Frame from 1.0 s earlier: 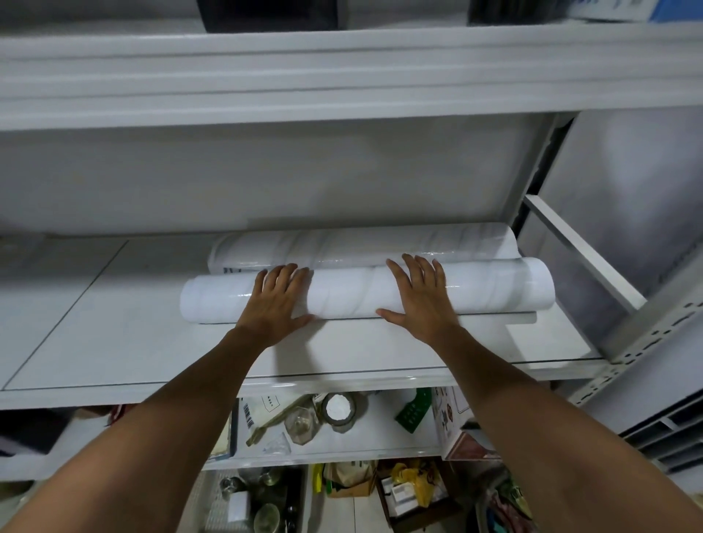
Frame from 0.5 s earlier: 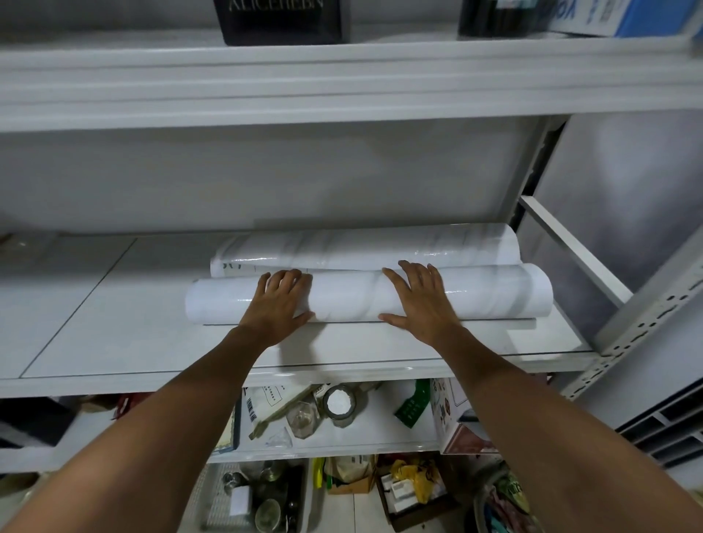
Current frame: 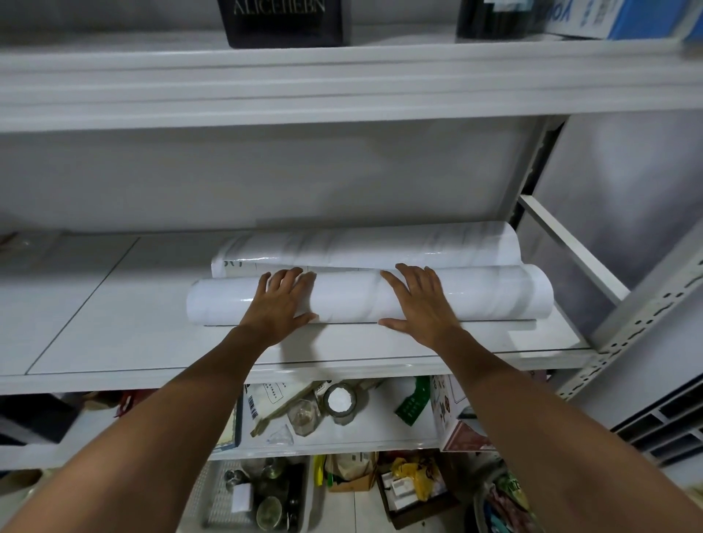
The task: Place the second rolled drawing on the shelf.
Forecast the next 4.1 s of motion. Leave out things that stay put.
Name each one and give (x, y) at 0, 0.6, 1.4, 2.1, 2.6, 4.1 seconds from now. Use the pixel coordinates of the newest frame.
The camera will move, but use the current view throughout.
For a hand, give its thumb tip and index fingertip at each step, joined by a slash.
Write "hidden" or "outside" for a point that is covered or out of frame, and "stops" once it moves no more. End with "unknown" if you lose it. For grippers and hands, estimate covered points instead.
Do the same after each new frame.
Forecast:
left hand: (313, 316)/(309, 274) (311, 334)/(311, 281) (315, 328)/(315, 277) (310, 304)/(309, 260) (307, 304)/(312, 268) (311, 310)/(314, 276)
right hand: (381, 320)/(389, 273) (390, 312)/(389, 274) (391, 317)/(392, 265) (392, 299)/(395, 253) (390, 305)/(388, 270) (382, 315)/(383, 278)

